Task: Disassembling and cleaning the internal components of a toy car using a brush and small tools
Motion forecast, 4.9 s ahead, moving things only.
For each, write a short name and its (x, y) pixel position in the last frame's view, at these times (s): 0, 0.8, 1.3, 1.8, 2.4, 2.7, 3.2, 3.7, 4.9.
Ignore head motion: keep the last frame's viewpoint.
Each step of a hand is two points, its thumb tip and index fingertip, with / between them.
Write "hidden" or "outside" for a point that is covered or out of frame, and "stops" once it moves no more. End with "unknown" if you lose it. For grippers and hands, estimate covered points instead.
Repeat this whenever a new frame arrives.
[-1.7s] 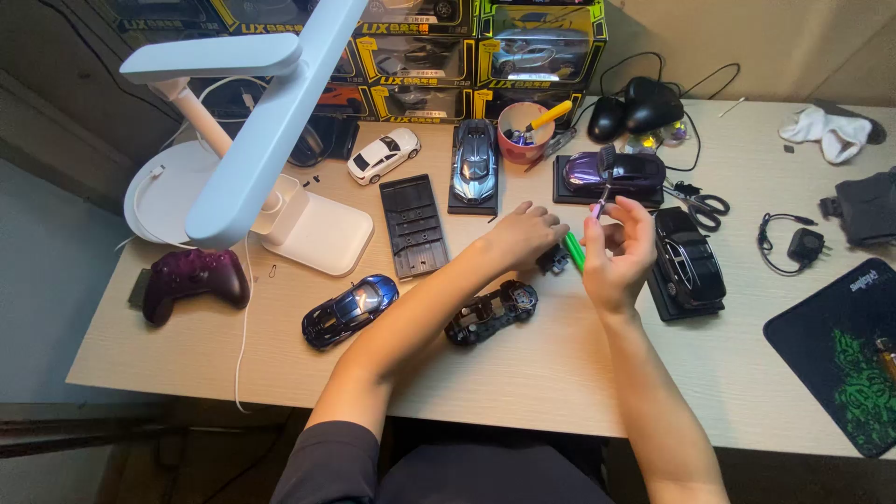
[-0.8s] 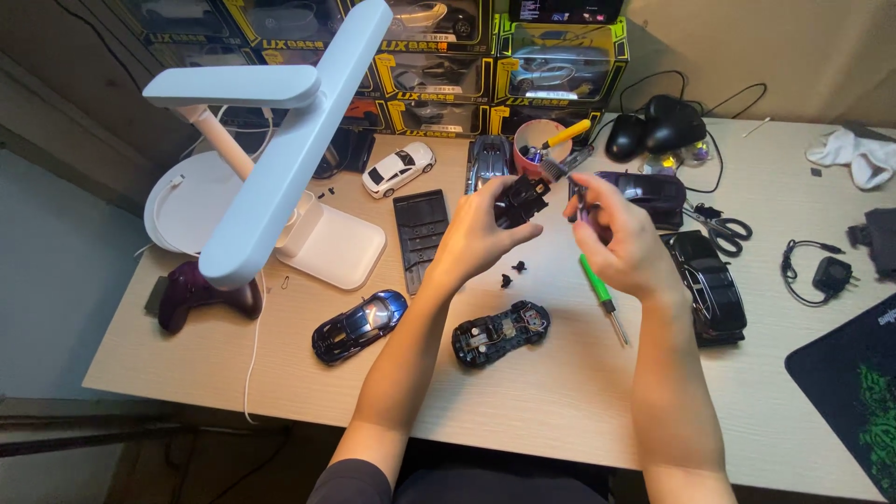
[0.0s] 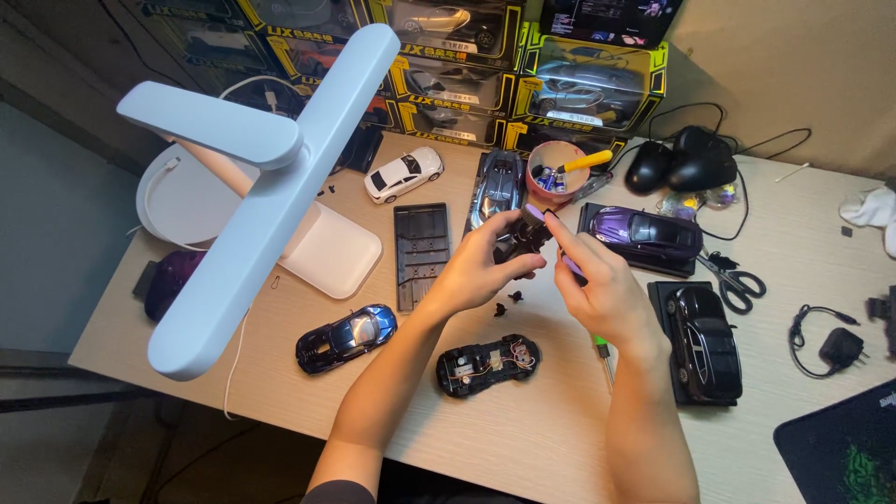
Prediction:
purple toothbrush: (568, 260) (558, 285) (567, 295) (587, 351) (594, 359) (597, 360) (613, 349) (612, 359) (535, 314)
black toy car interior piece: (521, 239) (507, 242) (515, 259) (496, 263) (498, 263) (480, 250) (482, 247) (482, 266) (479, 300)
left hand: (538, 260)/(527, 222) (525, 266)/(509, 224) (528, 285)/(525, 244) (504, 295)/(501, 246) (509, 293)/(499, 250) (492, 279)/(483, 238) (499, 275)/(491, 228) (498, 295)/(491, 241) (497, 330)/(492, 292)
right hand: (565, 260)/(544, 218) (556, 278)/(527, 242) (562, 306)/(555, 255) (584, 366)/(583, 312) (593, 386)/(598, 333) (598, 388)/(601, 335) (614, 379)/(613, 317) (622, 385)/(610, 332) (543, 330)/(527, 306)

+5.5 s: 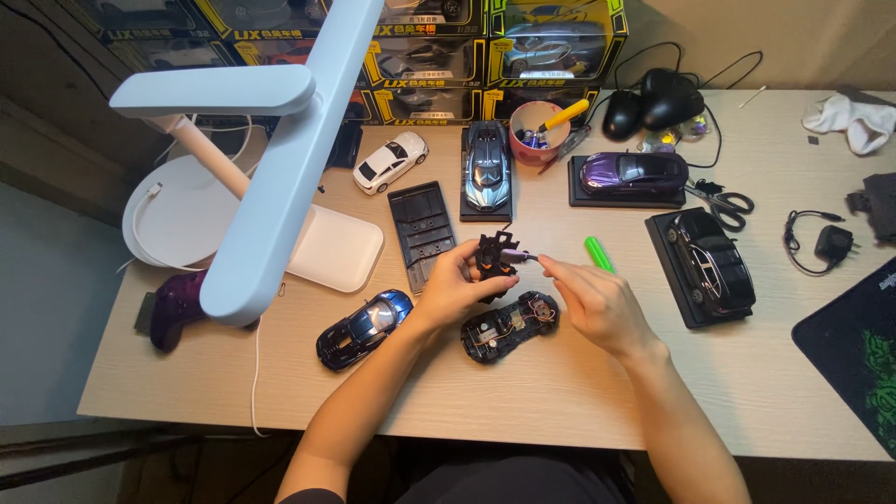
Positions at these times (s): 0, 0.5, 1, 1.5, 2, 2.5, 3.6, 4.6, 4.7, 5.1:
black toy car interior piece: (493, 259) (495, 260) (499, 263) (501, 274) (511, 275) (506, 273) (511, 276) (505, 276) stops
left hand: (518, 283)/(506, 246) (518, 283)/(507, 246) (525, 288)/(515, 250) (528, 302)/(518, 265) (530, 307)/(528, 270) (528, 304)/(523, 267) (497, 267)/(499, 272) (494, 265)/(494, 271) stops
right hand: (556, 279)/(540, 261) (554, 287)/(537, 266) (554, 278)/(547, 253) (560, 280)/(548, 266) (561, 279)/(551, 270) (562, 280)/(550, 268) (562, 286)/(549, 271) (562, 285)/(549, 271) (558, 289)/(543, 276) (557, 294)/(544, 283)

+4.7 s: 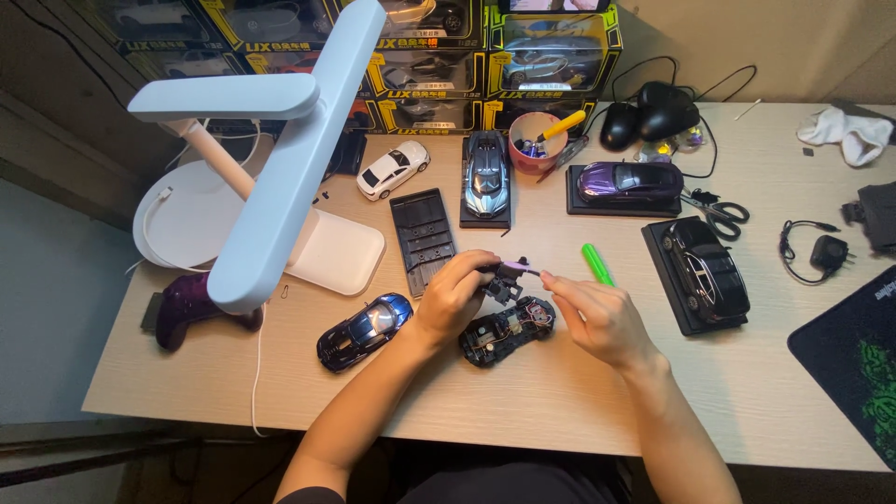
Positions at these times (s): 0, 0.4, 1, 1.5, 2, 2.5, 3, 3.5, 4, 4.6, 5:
purple toothbrush: (546, 277) (542, 281) (539, 287) (554, 279) (552, 278) (578, 275) (534, 239) (520, 235) (499, 233) (498, 236) (499, 243)
black toy car interior piece: (501, 283) (500, 283) (501, 283) (499, 284) (500, 282) (476, 263) (464, 258) (466, 249) (464, 254) (457, 253) (456, 249)
left hand: (491, 270)/(489, 277) (491, 268)/(488, 278) (490, 268)/(488, 278) (490, 268)/(487, 279) (490, 266)/(486, 279) (500, 270)/(483, 251) (477, 261)/(475, 234) (449, 238)/(486, 236) (442, 233)/(483, 236) (434, 230)/(474, 233) (434, 233)/(471, 234)
right hand: (554, 293)/(539, 280) (553, 299)/(540, 288) (546, 302)/(530, 291) (562, 296)/(545, 281) (561, 296)/(543, 281) (571, 282)/(568, 260) (539, 244)/(523, 229) (524, 241)/(503, 222) (516, 242)/(498, 235) (518, 243)/(497, 235) (521, 249)/(498, 245)

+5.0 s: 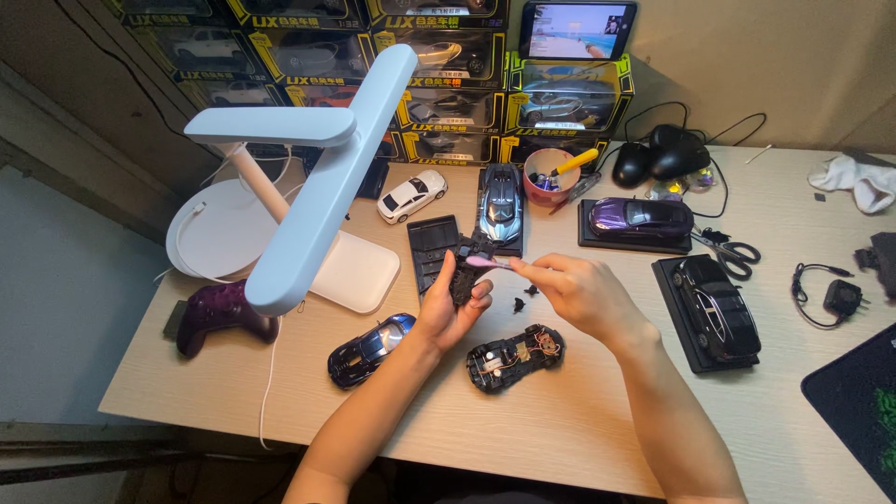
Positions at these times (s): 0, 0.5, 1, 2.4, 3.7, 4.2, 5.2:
purple toothbrush: (512, 267) (517, 264) (525, 253) (502, 289) (499, 299) stops
right hand: (533, 274)/(512, 269) (537, 273)/(518, 267) (547, 266)/(524, 252) (520, 295)/(499, 295) (519, 304)/(499, 306) stops

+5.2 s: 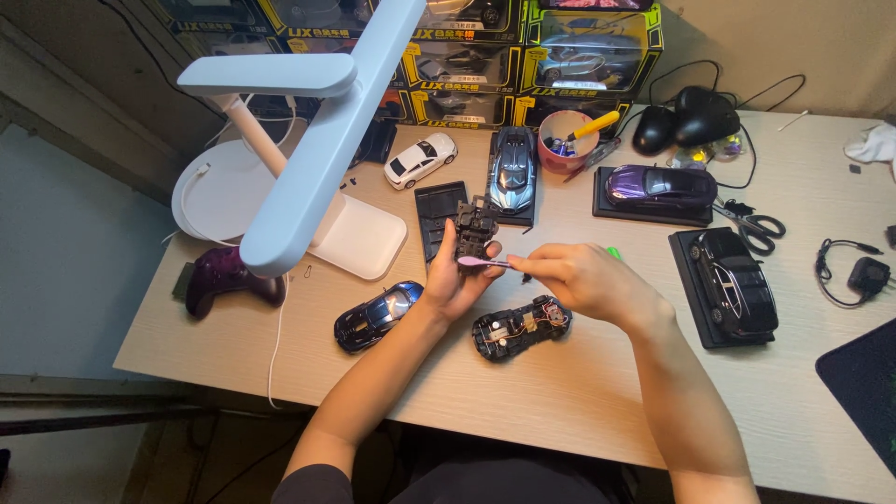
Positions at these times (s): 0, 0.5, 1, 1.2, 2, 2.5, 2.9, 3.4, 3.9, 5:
purple toothbrush: (510, 265) (525, 260) (636, 291) (626, 329) (605, 315) (607, 301) (614, 312) stops
black toy car interior piece: (475, 231) (479, 237) (504, 273) (503, 301) (530, 324) (537, 322) (534, 312) (531, 300) (531, 296) (535, 277)
black toy car chassis with wires: (521, 328) (521, 328) (521, 328) (521, 328) (521, 328) (521, 328) (539, 333) (537, 312) (535, 292) (542, 277)
left hand: (443, 217)/(488, 218) (454, 219)/(491, 220) (519, 298)/(508, 251) (515, 318)/(502, 284) (527, 344)/(514, 325) (529, 342)/(523, 313) (543, 351)/(521, 310) (591, 334)/(554, 289) (510, 266)/(524, 264) (519, 272)/(530, 269)
right hand: (532, 270)/(511, 270) (549, 267)/(523, 264) (655, 312)/(637, 283) (637, 340)/(628, 333) (606, 329)/(610, 321) (595, 317)/(598, 308) (552, 339)/(560, 355) (552, 302)/(540, 303) (541, 275)/(538, 277) (537, 305)/(545, 274)

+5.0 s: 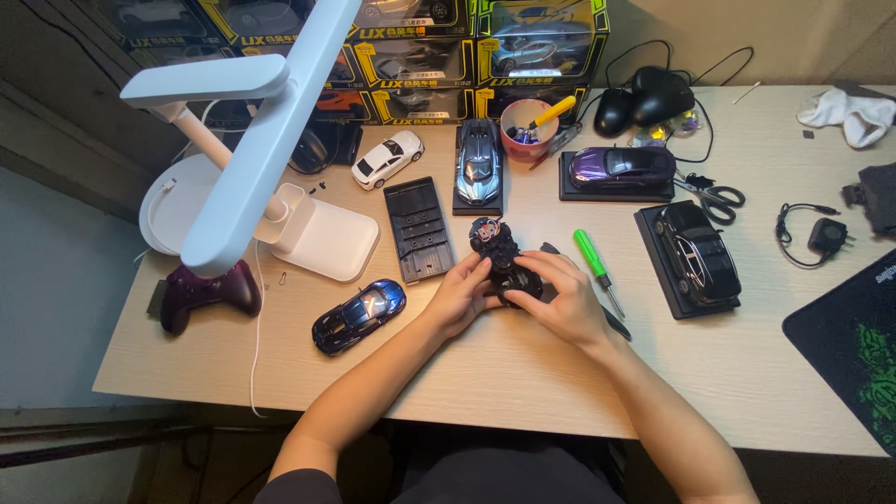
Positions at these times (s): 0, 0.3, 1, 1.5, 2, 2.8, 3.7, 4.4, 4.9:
black toy car interior piece: (505, 263) (505, 263) (506, 262) (507, 261) (507, 261) (508, 262) (510, 266) (514, 287) (513, 296)
black toy car chassis with wires: (505, 260) (503, 260) (505, 259) (505, 258) (506, 258) (508, 260) (509, 263) (513, 281) (512, 290)
left hand: (491, 260)/(501, 256) (492, 264)/(499, 248) (496, 272)/(499, 244) (499, 275)/(500, 243) (499, 273)/(501, 242) (500, 274)/(504, 242) (497, 272)/(505, 249) (500, 275)/(509, 270) (501, 278)/(506, 278)
right hand: (508, 290)/(514, 259) (510, 289)/(514, 261) (515, 288)/(518, 258) (515, 281)/(518, 255) (515, 282)/(517, 256) (518, 284)/(520, 256) (517, 293)/(518, 261) (533, 269)/(525, 265) (522, 275)/(520, 279)

